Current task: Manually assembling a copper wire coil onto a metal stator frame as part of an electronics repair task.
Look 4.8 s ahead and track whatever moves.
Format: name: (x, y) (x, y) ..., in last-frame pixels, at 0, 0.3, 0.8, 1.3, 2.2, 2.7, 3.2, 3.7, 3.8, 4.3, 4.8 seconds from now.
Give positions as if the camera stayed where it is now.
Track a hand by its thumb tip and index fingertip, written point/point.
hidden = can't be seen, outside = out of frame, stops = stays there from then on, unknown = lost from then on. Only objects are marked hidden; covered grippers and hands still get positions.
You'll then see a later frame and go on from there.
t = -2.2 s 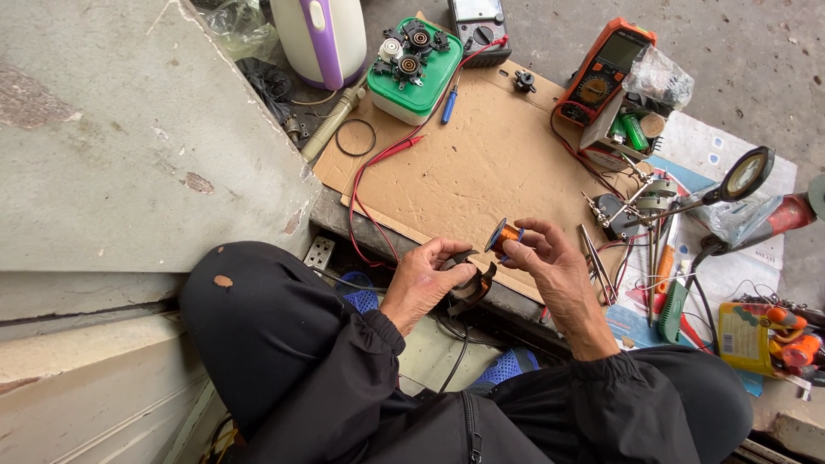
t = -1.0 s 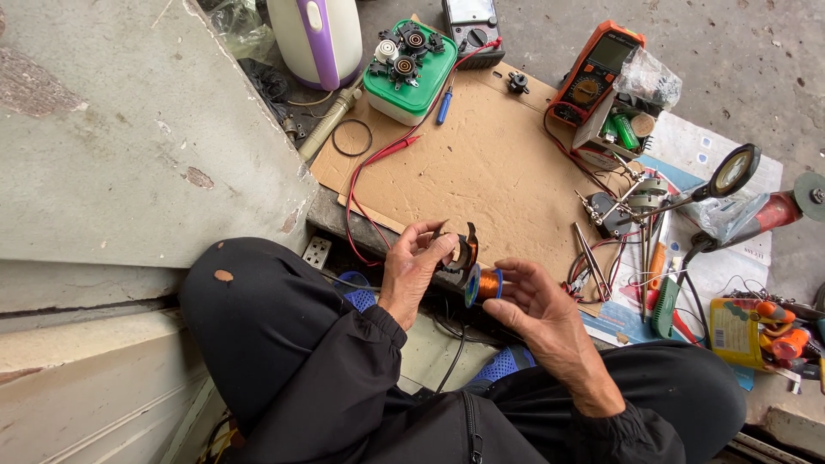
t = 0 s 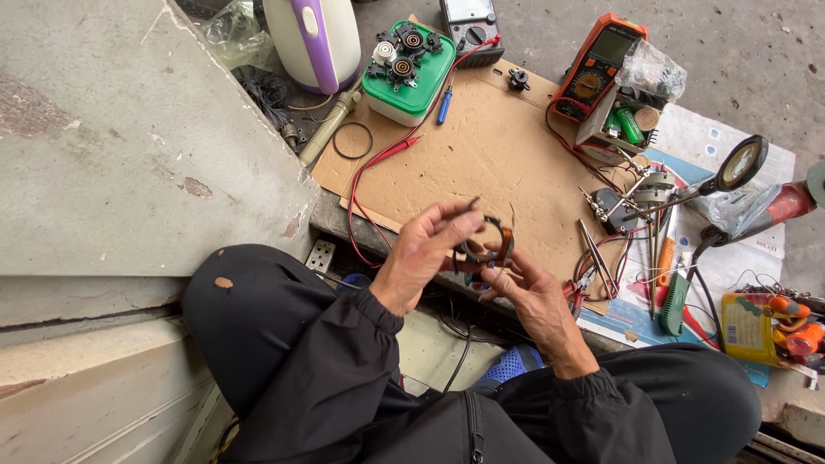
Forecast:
black stator frame with copper windings: (487, 240) (472, 217) (473, 231) (479, 279) (496, 209) (484, 219) (484, 271) (487, 240) (505, 232) (485, 205) (474, 260)
blue spool of copper wire: (476, 268) (472, 275) (493, 263) (518, 235) (490, 260) (503, 260) (524, 229) (500, 245) (494, 242) (483, 267) (512, 246)
left hand: (478, 214)/(478, 207) (463, 196)/(455, 197) (475, 222)/(455, 213) (486, 273)/(479, 250) (495, 199)/(481, 182) (494, 220)/(467, 195) (484, 278)/(485, 242) (494, 233)/(496, 205) (502, 220)/(499, 196) (485, 196)/(473, 186) (484, 258)/(469, 237)
right hand: (487, 272)/(489, 241) (481, 295)/(487, 258) (501, 281)/(508, 239) (529, 242)/(530, 212) (495, 281)/(504, 243) (509, 289)/(523, 244) (528, 250)/(541, 213) (500, 260)/(513, 223) (494, 267)/(506, 230) (485, 293)/(499, 250) (512, 271)/(531, 225)

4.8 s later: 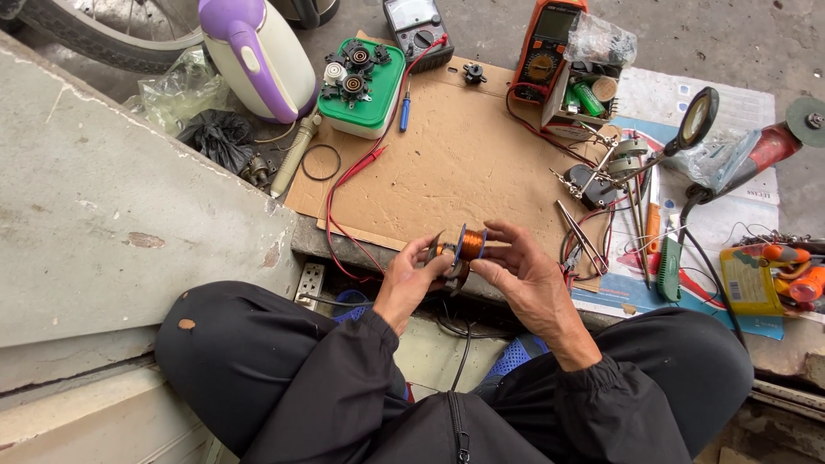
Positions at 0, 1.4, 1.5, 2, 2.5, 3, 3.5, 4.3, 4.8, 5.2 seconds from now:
black stator frame with copper windings: (447, 263) (444, 206) (443, 205) (444, 237) (442, 300) (450, 229) (446, 232) (451, 257) (434, 215) (445, 262)
blue spool of copper wire: (470, 245) (451, 271) (451, 270) (467, 252) (471, 235) (460, 260) (464, 262) (465, 256) (456, 274) (472, 256)
left hand: (454, 260)/(440, 241) (441, 201)/(430, 189) (440, 200)/(428, 187) (450, 239)/(430, 219) (431, 298)/(441, 268) (444, 224)/(448, 196) (447, 231)/(427, 218) (444, 257)/(450, 218) (431, 209)/(419, 196) (461, 261)/(446, 239)
right hand: (474, 269)/(486, 221) (458, 294)/(466, 251) (459, 291)/(468, 249) (473, 280)/(484, 233) (478, 256)/(487, 217) (464, 278)/(469, 237) (473, 290)/(480, 242) (474, 272)/(479, 233) (465, 299)/(470, 249) (482, 281)/(489, 237)

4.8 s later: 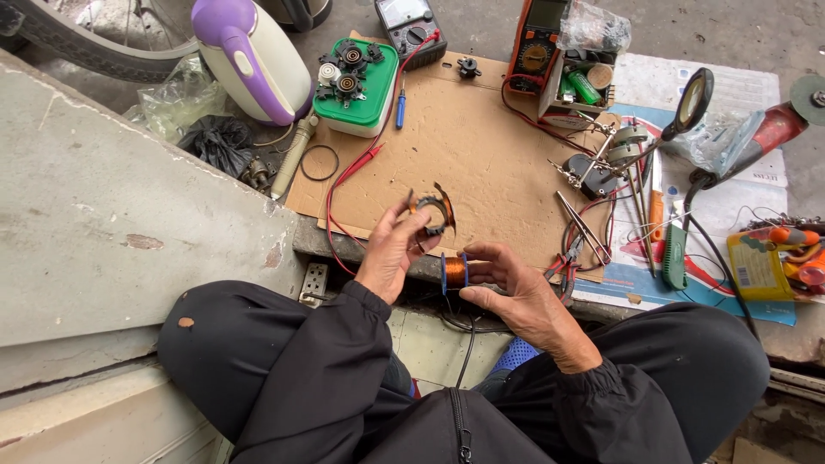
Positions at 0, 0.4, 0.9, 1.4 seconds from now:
black stator frame with copper windings: (432, 215) (445, 261) (448, 309) (452, 217)
blue spool of copper wire: (454, 273) (469, 254) (480, 238) (457, 273)
left hand: (427, 210)/(416, 197) (461, 260)/(446, 239) (437, 311)/(456, 274) (440, 214)/(442, 188)
right hand: (464, 297)/(468, 247) (480, 279)/(486, 235) (484, 255)/(493, 219) (459, 295)/(470, 243)

